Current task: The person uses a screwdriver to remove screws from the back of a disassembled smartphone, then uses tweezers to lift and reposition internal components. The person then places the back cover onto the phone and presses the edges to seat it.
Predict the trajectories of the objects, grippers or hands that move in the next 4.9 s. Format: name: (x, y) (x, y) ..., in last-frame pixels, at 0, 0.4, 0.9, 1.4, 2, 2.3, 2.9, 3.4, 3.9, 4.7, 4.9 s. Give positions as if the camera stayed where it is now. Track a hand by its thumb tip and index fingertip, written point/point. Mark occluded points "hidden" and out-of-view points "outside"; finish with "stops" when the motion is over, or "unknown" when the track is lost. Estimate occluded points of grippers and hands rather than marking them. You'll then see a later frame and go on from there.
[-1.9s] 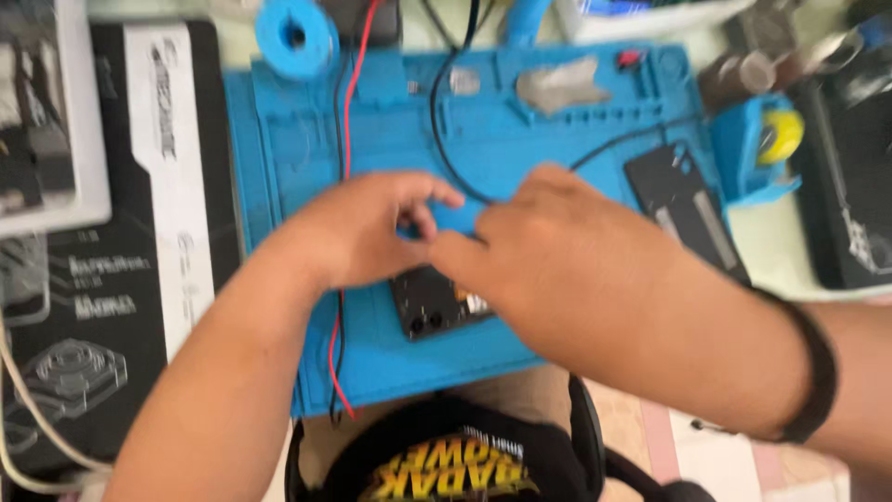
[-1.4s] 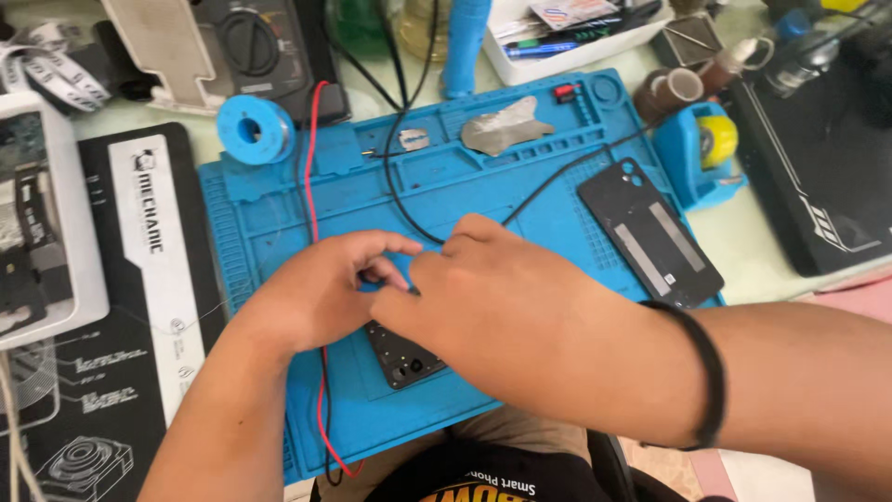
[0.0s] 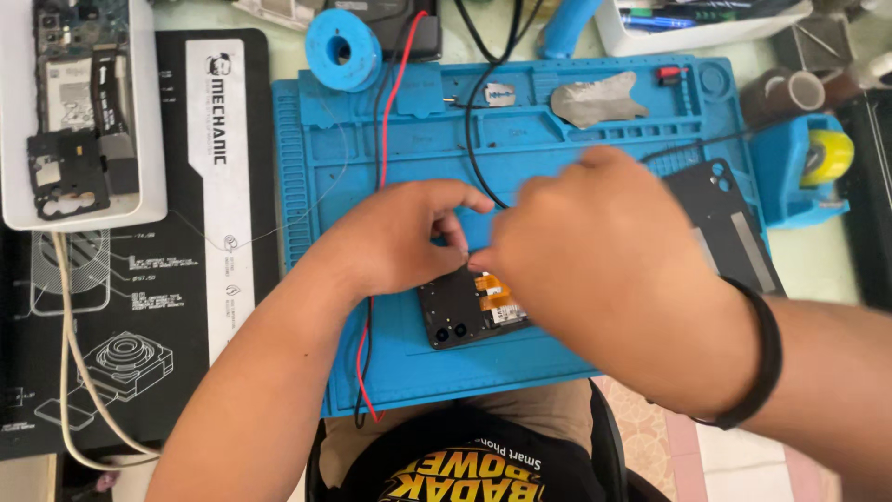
dark metal tweezers: hidden hidden hidden (511, 245) (533, 306) (524, 315) (508, 319) hidden hidden hidden hidden
left hand: (461, 260)/(480, 215) (459, 254)/(479, 222) (465, 251)/(491, 218) (465, 257)/(499, 207) stops
right hand: (493, 266)/(532, 253) (504, 243)/(476, 222) (518, 248)/(488, 221) (532, 257)/(532, 236) (559, 310)/(570, 292) (547, 322)/(559, 306) (530, 319)/(563, 310) (579, 338)/(526, 316) (551, 339)/(506, 295) (568, 352)/(528, 320) (571, 355)/(550, 331)

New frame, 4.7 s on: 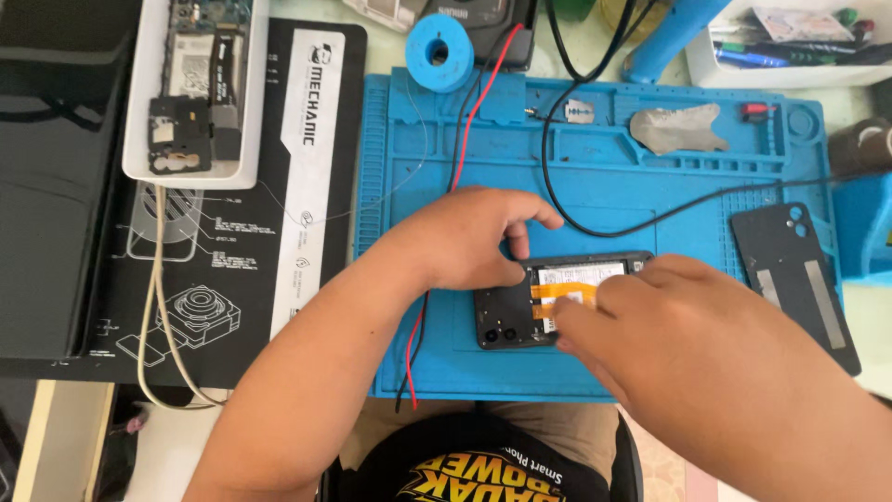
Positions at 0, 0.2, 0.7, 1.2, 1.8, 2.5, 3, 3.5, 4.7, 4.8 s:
right hand: (612, 378)/(575, 339) (617, 380)/(599, 353) (601, 359)/(601, 338) (573, 378)/(604, 368) (588, 393)/(571, 379) (610, 379)/(558, 349) (591, 365)/(551, 325) (613, 363)/(587, 342) (563, 354)/(572, 347) (562, 352)/(552, 328)

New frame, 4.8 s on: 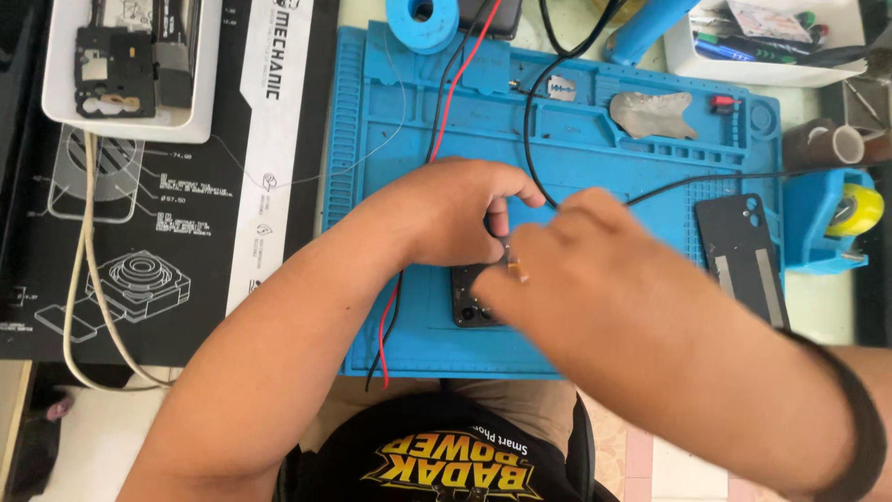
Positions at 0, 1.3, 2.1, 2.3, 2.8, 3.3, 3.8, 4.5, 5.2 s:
right hand: (534, 329)/(527, 305) (536, 325)/(512, 311) (516, 335)/(532, 315) (511, 339)/(517, 322) (506, 335)/(508, 328) (507, 331)/(532, 325) (510, 337)/(541, 330) (513, 340)/(541, 333) (559, 349)/(516, 320)

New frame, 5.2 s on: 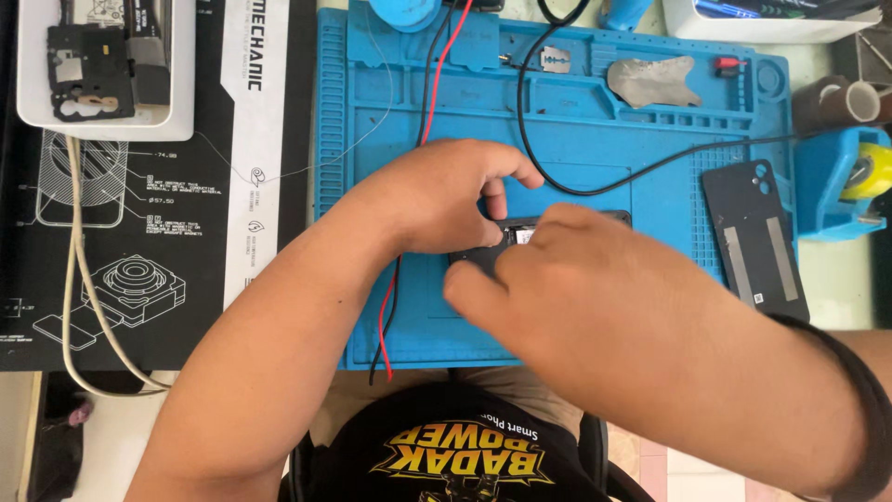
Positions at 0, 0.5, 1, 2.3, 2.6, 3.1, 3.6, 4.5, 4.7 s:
left hand: (492, 245)/(534, 187) (489, 247)/(530, 187) (486, 248)/(521, 190) (483, 248)/(519, 185) (487, 219)/(520, 177) (482, 234)/(517, 182) (462, 226)/(507, 188) (461, 225)/(514, 178) (465, 223)/(514, 180)
right hand: (561, 330)/(514, 303) (532, 321)/(487, 289) (511, 337)/(483, 301) (504, 275)/(541, 267) (505, 284)/(508, 279) (512, 263)/(488, 239) (518, 283)/(488, 265) (522, 238)/(544, 226) (518, 235)/(544, 224)

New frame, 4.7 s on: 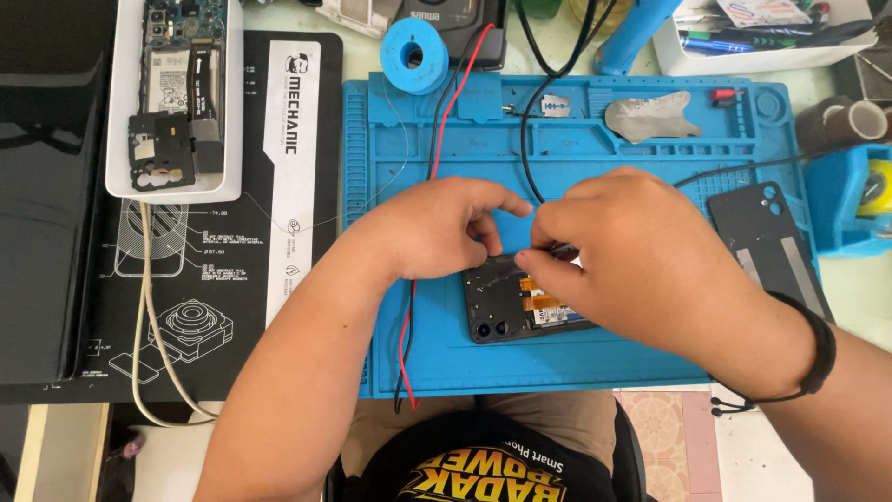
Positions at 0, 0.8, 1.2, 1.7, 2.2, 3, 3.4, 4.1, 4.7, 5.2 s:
left hand: (480, 257)/(525, 214) (494, 263)/(526, 233) (496, 262)/(516, 238) (496, 260)/(525, 227) (483, 261)/(532, 207) (507, 254)/(526, 232) (502, 243)/(528, 224) (501, 262)/(522, 241) (484, 265)/(516, 241) (478, 259)/(527, 220)
right hand: (527, 267)/(552, 257) (511, 285)/(498, 258) (542, 276)/(498, 266) (522, 307)/(521, 270) (537, 275)/(544, 251) (520, 284)/(520, 282) (531, 285)/(534, 275) (510, 283)/(493, 274) (499, 280)/(495, 248) (518, 300)/(507, 249)

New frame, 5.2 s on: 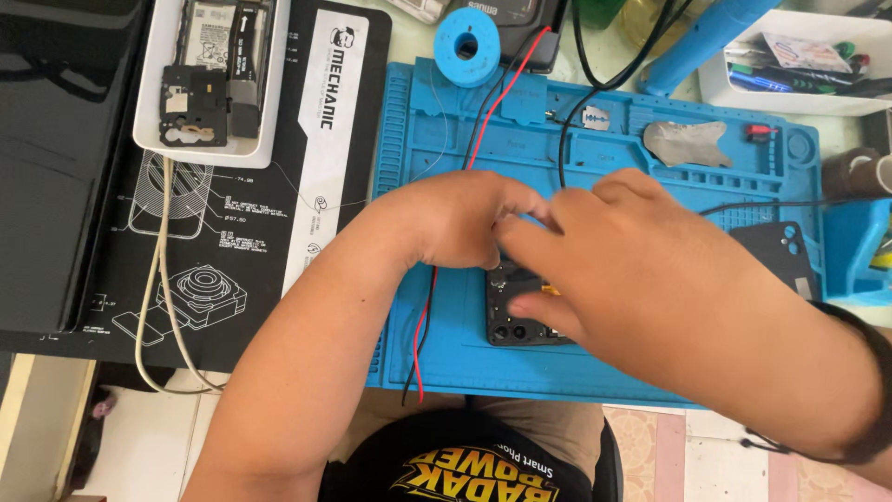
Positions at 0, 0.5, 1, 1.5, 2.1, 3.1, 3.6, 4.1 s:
dark metal tweezers: hidden (564, 249) (562, 247) (546, 251) (525, 256) (593, 246) (568, 268) (559, 278)
left hand: (492, 261)/(545, 228) (485, 261)/(559, 222) (487, 259)/(562, 220) (496, 258)/(538, 243) (489, 256)/(528, 249) (494, 250)/(560, 211) (521, 241)/(550, 191) (527, 246)/(549, 193)
right hand: (535, 308)/(530, 255) (577, 261)/(585, 243) (578, 257)/(588, 237) (550, 267)/(556, 256) (546, 254)/(533, 215) (617, 261)/(612, 237) (591, 265)/(587, 263) (582, 274)/(578, 269)

